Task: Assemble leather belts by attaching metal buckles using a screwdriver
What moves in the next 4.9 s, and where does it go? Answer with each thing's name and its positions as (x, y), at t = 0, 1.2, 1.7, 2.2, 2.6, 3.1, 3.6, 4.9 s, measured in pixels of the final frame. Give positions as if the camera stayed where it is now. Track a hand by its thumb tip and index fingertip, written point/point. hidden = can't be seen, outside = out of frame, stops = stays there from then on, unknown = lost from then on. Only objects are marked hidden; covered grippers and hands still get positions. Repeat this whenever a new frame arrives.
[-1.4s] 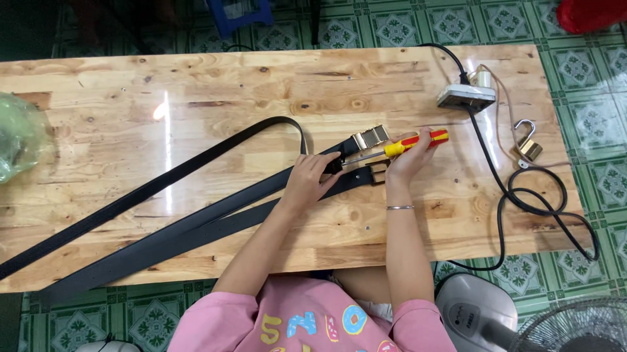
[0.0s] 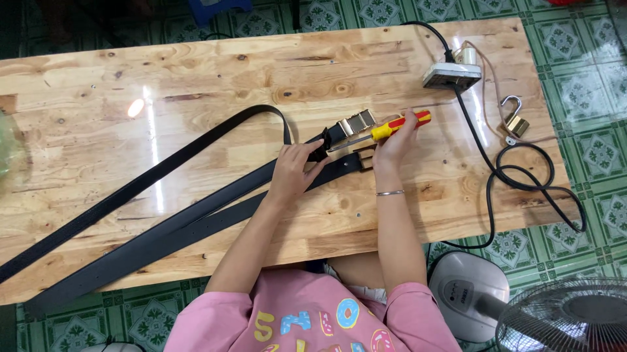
red and yellow screwdriver: (384, 130) (381, 131) (380, 133) (377, 143) (376, 140) (380, 134) (381, 133) (353, 159)
right hand: (410, 109)/(406, 115) (406, 112)/(404, 115) (401, 112)/(397, 116) (393, 108)/(384, 113) (398, 112)/(389, 115) (407, 114)/(400, 120) (406, 111)/(399, 117) (331, 143)/(343, 135)

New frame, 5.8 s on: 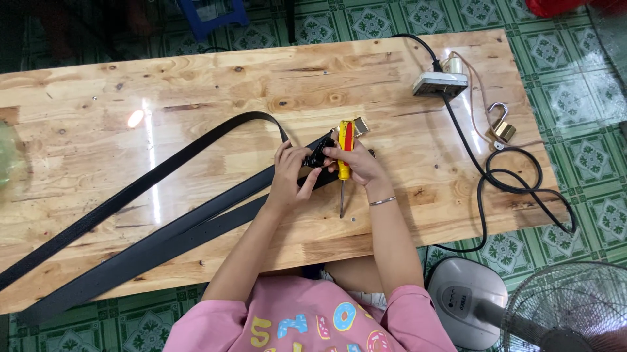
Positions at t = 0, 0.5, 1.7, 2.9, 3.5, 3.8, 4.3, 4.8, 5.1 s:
red and yellow screwdriver: (344, 166) (341, 167) (364, 142) (389, 138) stops
black leather belt with black buckle: (153, 177) (148, 180) (148, 181) (159, 170) (167, 184) (178, 178) stops
left hand: (319, 167)/(313, 156) (316, 162)/(311, 155) (295, 154)/(294, 134) (268, 125)/(253, 102) (288, 146)/(270, 124) (331, 161)/(328, 129) (335, 153)/(338, 129) stops
right hand: (322, 149)/(333, 145) (320, 148)/(332, 142) (364, 121)/(372, 126) (403, 118)/(404, 113) (409, 121)/(415, 125) stops

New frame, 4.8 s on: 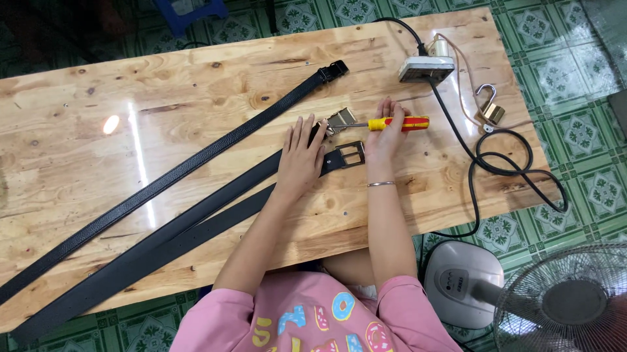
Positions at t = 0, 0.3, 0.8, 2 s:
red and yellow screwdriver: (380, 124) (381, 125) (395, 130) (411, 146)
left hand: (323, 146)/(326, 122) (322, 146)/(328, 124) (338, 181)/(325, 154) (338, 169)/(333, 159)
right hand: (397, 104)/(402, 111) (396, 105)/(402, 112) (417, 109)/(414, 117) (449, 114)/(432, 128)

